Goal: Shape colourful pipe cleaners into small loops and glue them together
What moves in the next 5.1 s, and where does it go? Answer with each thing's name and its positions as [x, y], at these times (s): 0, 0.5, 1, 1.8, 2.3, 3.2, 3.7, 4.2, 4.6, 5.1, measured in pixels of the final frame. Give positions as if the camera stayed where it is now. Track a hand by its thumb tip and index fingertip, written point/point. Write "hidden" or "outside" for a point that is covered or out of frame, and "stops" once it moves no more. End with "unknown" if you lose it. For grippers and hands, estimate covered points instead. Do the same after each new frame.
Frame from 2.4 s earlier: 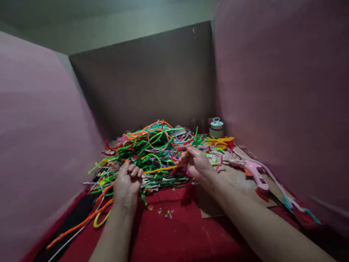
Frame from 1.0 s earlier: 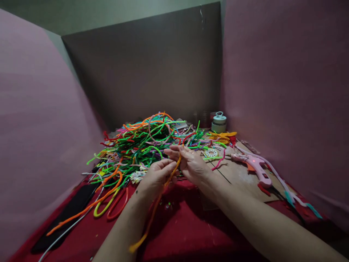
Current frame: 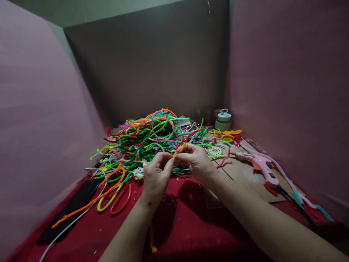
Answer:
golden-yellow pipe cleaner: [169, 167] [170, 167] [166, 181] [167, 223] [172, 226] [187, 222] [190, 224] [200, 227] [200, 228] [178, 235]
scissors with red and yellow handles: [121, 190] [121, 190] [121, 190] [118, 193] [128, 195] [152, 201] [152, 203] [152, 206] stops
left hand: [175, 160]/[174, 159] [175, 161]/[175, 162] [176, 156]/[173, 157] [121, 195]/[119, 195] unknown
right hand: [177, 156]/[178, 153] [175, 155]/[176, 157] [177, 154]/[179, 152] [178, 158]/[180, 154] [178, 160]/[178, 156] [175, 170]/[174, 163] [176, 172]/[178, 166] [177, 172]/[179, 166] [177, 173]/[179, 167] [176, 171]/[178, 169]

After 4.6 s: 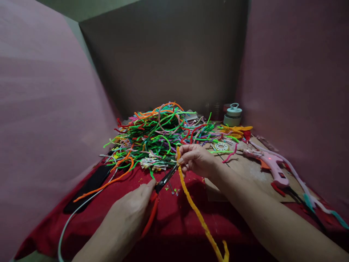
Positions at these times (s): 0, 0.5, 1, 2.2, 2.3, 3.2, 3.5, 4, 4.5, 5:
golden-yellow pipe cleaner: [198, 215] [177, 219] [184, 220] [173, 227] [172, 227] [179, 227] [179, 228] [177, 224] [182, 218] [185, 200]
scissors with red and yellow handles: [155, 191] [154, 193] [152, 193] [156, 198] [155, 198] [155, 196] [157, 197] [129, 193] [130, 177] [124, 175]
left hand: [144, 201]/[158, 185] [142, 204]/[155, 189] [135, 202]/[151, 183] [145, 208]/[158, 194] [143, 207]/[157, 192] [139, 204]/[154, 188] [147, 205]/[157, 194] [130, 197]/[129, 195] [133, 172]/[129, 175] [184, 183]/[196, 177]
right hand: [179, 164]/[182, 158] [178, 162]/[181, 160] [176, 163]/[180, 162] [179, 165]/[184, 164] [179, 165]/[183, 164] [178, 169]/[182, 166] [180, 168]/[183, 165] [179, 162]/[182, 159] [179, 157]/[182, 154] [185, 147]/[186, 146]

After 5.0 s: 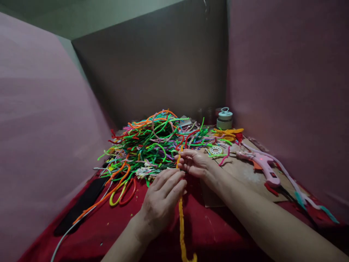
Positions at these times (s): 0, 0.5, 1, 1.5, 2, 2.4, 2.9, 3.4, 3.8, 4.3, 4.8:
golden-yellow pipe cleaner: [181, 210] [166, 159] [165, 156] [167, 157] [173, 156] [171, 162] [169, 164] [167, 157] [167, 155] [163, 158] [170, 155]
left hand: [179, 192]/[190, 185] [139, 151]/[146, 151] [134, 143]/[134, 141] [136, 147]/[137, 146] [146, 151]/[147, 149] [147, 150]/[148, 147] [141, 149]/[142, 147] [137, 152]/[136, 149] [135, 149]/[135, 149] [127, 150]/[124, 151] [150, 151]/[151, 142]
right hand: [180, 155]/[181, 153] [191, 138]/[197, 142] [193, 137]/[195, 137] [194, 133]/[198, 136] [176, 149]/[171, 147] [185, 141]/[176, 142] [184, 144]/[172, 146] [188, 143]/[180, 144] [190, 142]/[182, 144] [184, 147]/[178, 151] [189, 143]/[183, 144]

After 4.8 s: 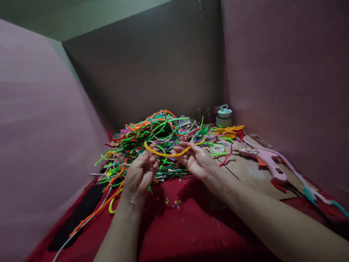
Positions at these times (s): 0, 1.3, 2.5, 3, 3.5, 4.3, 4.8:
golden-yellow pipe cleaner: [172, 156] [170, 157] [174, 157] [174, 157] [172, 159] [179, 155] [171, 160]
left hand: [150, 152]/[151, 143] [170, 156]/[168, 158] [173, 158]/[173, 161] [174, 160]/[175, 159] [176, 161]/[175, 163] [175, 164]/[174, 164] [167, 155]/[166, 157]
right hand: [190, 142]/[184, 144] [178, 153]/[177, 149] [175, 157]/[176, 161] [175, 157]/[176, 159] [177, 160]/[174, 162] [181, 154]/[179, 155] [173, 159]/[174, 162]

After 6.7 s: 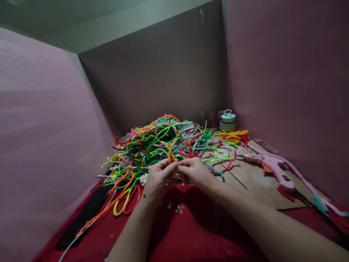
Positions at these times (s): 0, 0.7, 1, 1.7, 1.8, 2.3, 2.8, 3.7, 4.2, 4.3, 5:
golden-yellow pipe cleaner: [171, 155] [169, 159] [166, 158] [165, 159] [164, 160] [164, 160] [160, 168] [165, 161] [160, 164] [159, 165] [159, 172]
left hand: [178, 163]/[178, 162] [171, 159]/[174, 159] [171, 158]/[173, 159] [167, 156]/[168, 157] [167, 156]/[169, 157] [167, 157]/[167, 156] [156, 155]/[156, 152] [167, 155]/[168, 158] [154, 152]/[155, 150] [153, 151]/[155, 151] [140, 149]/[142, 151]
right hand: [178, 168]/[177, 175] [175, 166]/[170, 176] [175, 168]/[172, 172] [173, 165]/[174, 174] [174, 167]/[174, 175] [171, 172]/[175, 175] [168, 180]/[173, 183] [172, 172]/[175, 177] [168, 177]/[172, 181] [167, 178]/[172, 181] [167, 185]/[172, 187]

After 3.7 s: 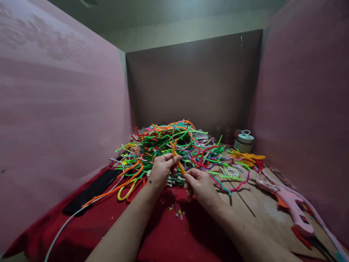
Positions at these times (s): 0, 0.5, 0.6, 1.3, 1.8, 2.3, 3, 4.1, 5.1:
golden-yellow pipe cleaner: [178, 162] [173, 162] [172, 163] [171, 169] [181, 155] [181, 158] [181, 156] [182, 157] [187, 156]
left hand: [182, 156]/[181, 159] [170, 149]/[172, 149] [170, 148]/[172, 149] [157, 144]/[159, 146] [189, 169]/[188, 171] [187, 166]/[182, 170] [190, 165]/[184, 171] [188, 162]/[182, 164] [189, 162]/[187, 164]
right hand: [182, 174]/[183, 179] [179, 177]/[181, 182] [178, 178]/[181, 182] [176, 184]/[180, 188] [185, 171]/[186, 178] [184, 177]/[184, 179] [186, 174]/[182, 183] [187, 175]/[186, 175] [189, 171]/[188, 174]

